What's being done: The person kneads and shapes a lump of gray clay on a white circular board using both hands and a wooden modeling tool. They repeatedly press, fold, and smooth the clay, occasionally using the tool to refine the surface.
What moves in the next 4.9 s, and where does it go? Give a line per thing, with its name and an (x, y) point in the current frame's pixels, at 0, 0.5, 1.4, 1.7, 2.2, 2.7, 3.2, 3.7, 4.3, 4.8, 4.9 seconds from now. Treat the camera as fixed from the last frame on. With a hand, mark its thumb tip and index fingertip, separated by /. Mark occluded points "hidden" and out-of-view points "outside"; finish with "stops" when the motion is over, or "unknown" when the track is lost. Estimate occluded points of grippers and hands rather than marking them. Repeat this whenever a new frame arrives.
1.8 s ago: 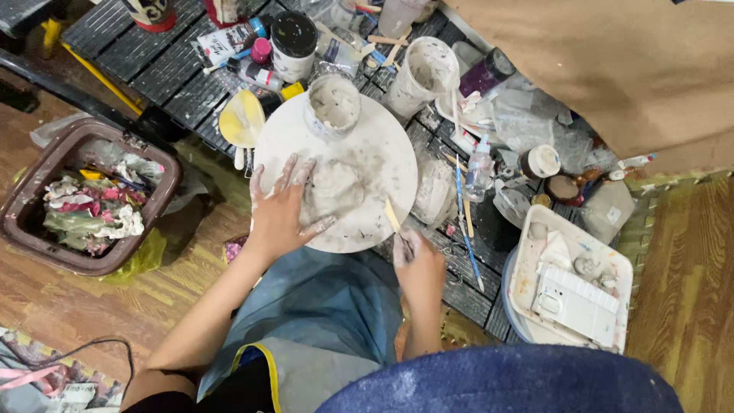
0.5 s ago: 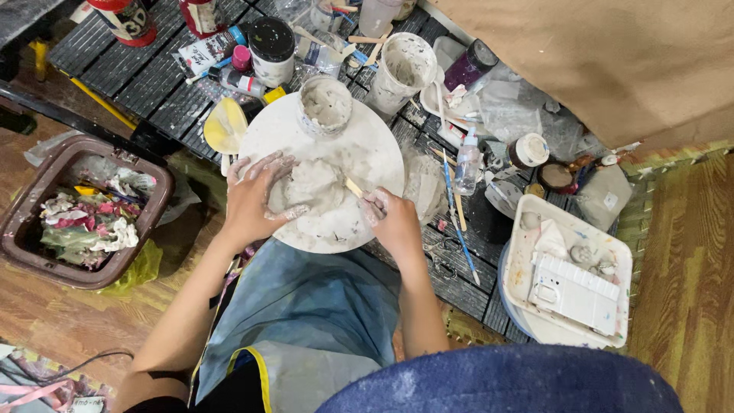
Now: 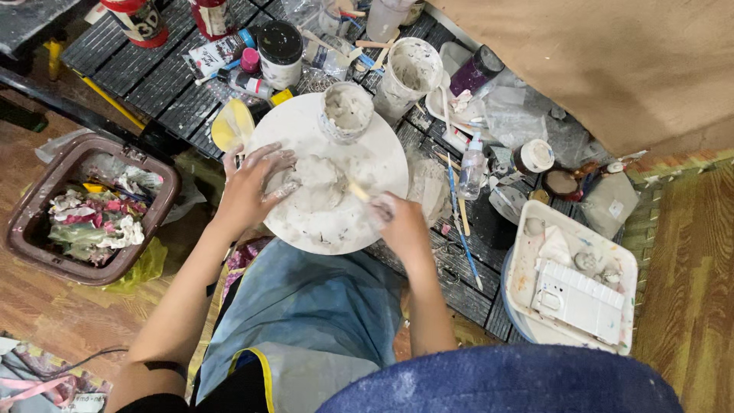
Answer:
wooden modeling tool: (369, 201) (376, 188) (360, 197) (387, 214) (360, 257) (336, 221) (313, 233) (337, 240) (344, 224) (346, 220) (352, 232)
short white tub of clay: (345, 112) (355, 122) (333, 108) (333, 108) (333, 108) (333, 108) (333, 108) (303, 111) (289, 116) stops
left hand: (291, 190)/(281, 154) (267, 165)/(265, 135) (288, 205)/(269, 162) (277, 209)/(263, 170) (273, 203)/(272, 167) (271, 199)/(270, 170) (261, 193)/(259, 171) (272, 207)/(271, 191) (288, 213)/(285, 191) stops
right hand: (373, 208)/(374, 198) (375, 196)/(380, 191) (358, 203)/(363, 193) (391, 222)/(391, 208) (369, 266)/(368, 255) (344, 229)/(343, 224) (319, 239)/(319, 234) (342, 244)/(344, 236) (346, 229)/(350, 223) (350, 220)/(353, 215) (358, 231)/(361, 224)

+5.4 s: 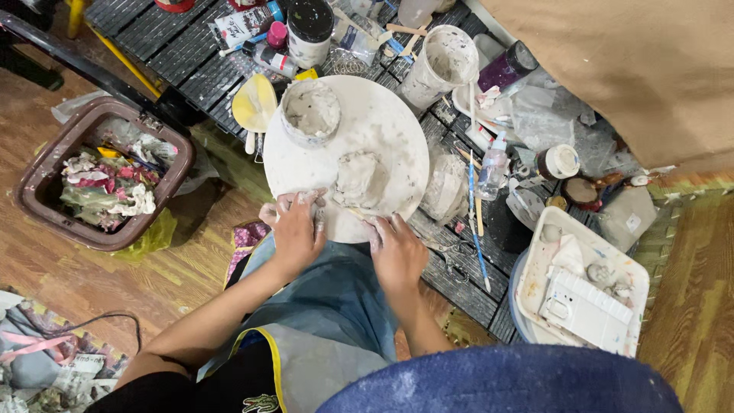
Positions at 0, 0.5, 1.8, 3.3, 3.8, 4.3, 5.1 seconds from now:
wooden modeling tool: (367, 220) (372, 234) (383, 222) (401, 155) (407, 163) stops
short white tub of clay: (310, 112) (304, 115) (337, 94) (349, 96) stops
left hand: (321, 223)/(318, 190) (324, 222)/(314, 220) (321, 212)/(308, 150) (323, 220)/(324, 149) (346, 199)/(354, 154) (338, 186)/(351, 159) (368, 173)/(362, 158)
right hand: (371, 226)/(378, 216) (371, 239)/(375, 232) (383, 226)/(387, 221) (401, 172)/(409, 153) (376, 165)/(373, 147) (388, 170)/(384, 160) (394, 171)/(387, 164)

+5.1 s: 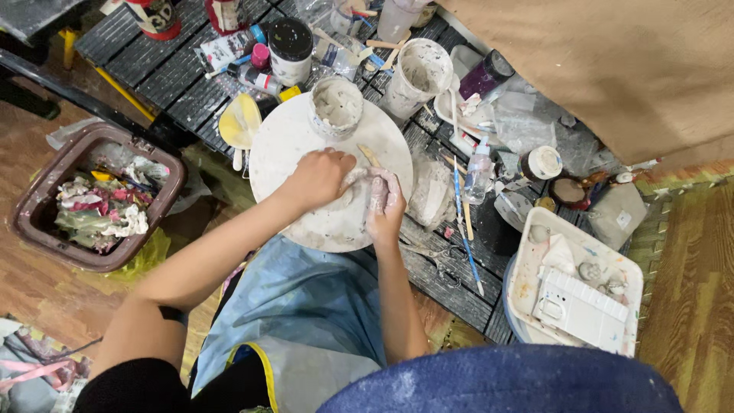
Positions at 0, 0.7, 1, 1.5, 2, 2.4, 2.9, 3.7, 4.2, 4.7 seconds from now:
lump of gray clay: (342, 186) (328, 184) (327, 186) (327, 186) (324, 183) (319, 185) (318, 187) stops
left hand: (354, 181)/(347, 167) (305, 188)/(297, 158) (299, 188)/(296, 165) (298, 188)/(296, 165) (287, 182)/(285, 155) (287, 187)/(289, 160) (277, 186)/(275, 151) (271, 190)/(274, 152) (283, 185)/(279, 152) (273, 177)/(279, 150)
right hand: (379, 178)/(372, 171) (358, 183)/(362, 165) (359, 185)/(361, 172) (368, 175)/(375, 153) (309, 163)/(319, 149) (303, 167)/(318, 153) (292, 190)/(298, 171) (311, 172)/(315, 158) (292, 194)/(295, 171) (303, 220)/(309, 174)

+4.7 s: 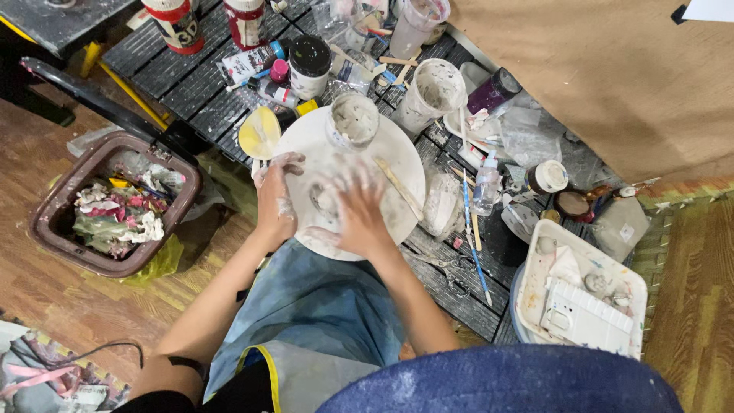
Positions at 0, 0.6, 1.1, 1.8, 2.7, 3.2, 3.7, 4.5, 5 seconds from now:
lump of gray clay: (331, 197) (345, 199) (347, 199) (348, 200) (344, 202) (346, 199) (343, 201) stops
left hand: (290, 182)/(297, 157) (353, 219)/(368, 181) (363, 209)/(357, 180) (344, 219)/(353, 195) (347, 222)/(356, 200) (353, 215)/(352, 206) (315, 229)/(325, 204) (342, 219)/(350, 194) (325, 215)/(326, 197)
right hand: (317, 225)/(325, 180) (387, 196)/(400, 175) (404, 193)/(414, 179) (400, 196)/(402, 184) (396, 203)/(403, 185) (382, 201)/(388, 188) (395, 204)/(406, 198) (352, 208)/(348, 192) (365, 196)/(363, 194)

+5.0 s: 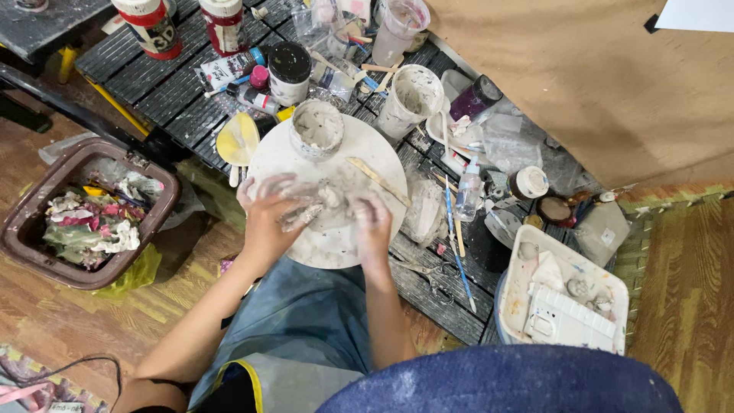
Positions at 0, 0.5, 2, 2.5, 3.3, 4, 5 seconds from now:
left hand: (312, 219)/(313, 201) (311, 222)/(317, 204) (294, 203)/(292, 174) (294, 202)/(295, 174) (297, 197)/(295, 178) (331, 229)/(319, 218) (301, 217)/(302, 200)
right hand: (352, 200)/(350, 197) (367, 207)/(361, 211) (329, 201)/(330, 176) (316, 200)/(315, 176) (329, 200)/(330, 181) (332, 228)/(337, 216) (338, 208)/(346, 186)

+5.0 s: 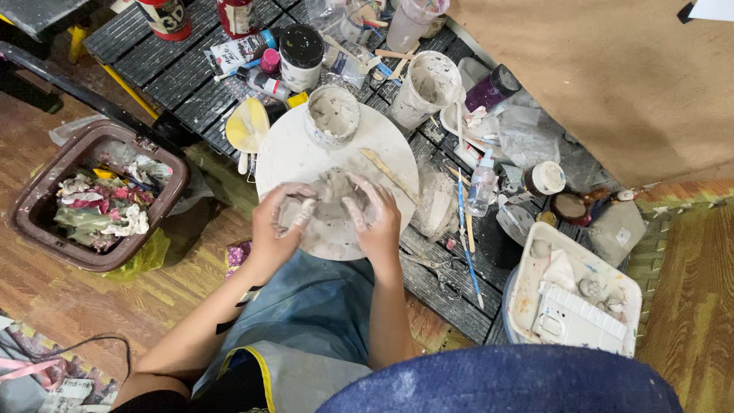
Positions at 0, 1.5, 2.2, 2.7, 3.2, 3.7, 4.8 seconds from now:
left hand: (308, 211)/(309, 193) (318, 201)/(312, 192) (332, 206)/(335, 173) (329, 207)/(332, 173) (331, 210)/(334, 173) (333, 215)/(336, 179) (334, 213)/(331, 181)
right hand: (346, 202)/(355, 179) (338, 200)/(345, 175) (341, 203)/(342, 191) (352, 201)/(346, 193) (340, 205)/(342, 194) (347, 204)/(343, 198) (338, 215)/(344, 185)

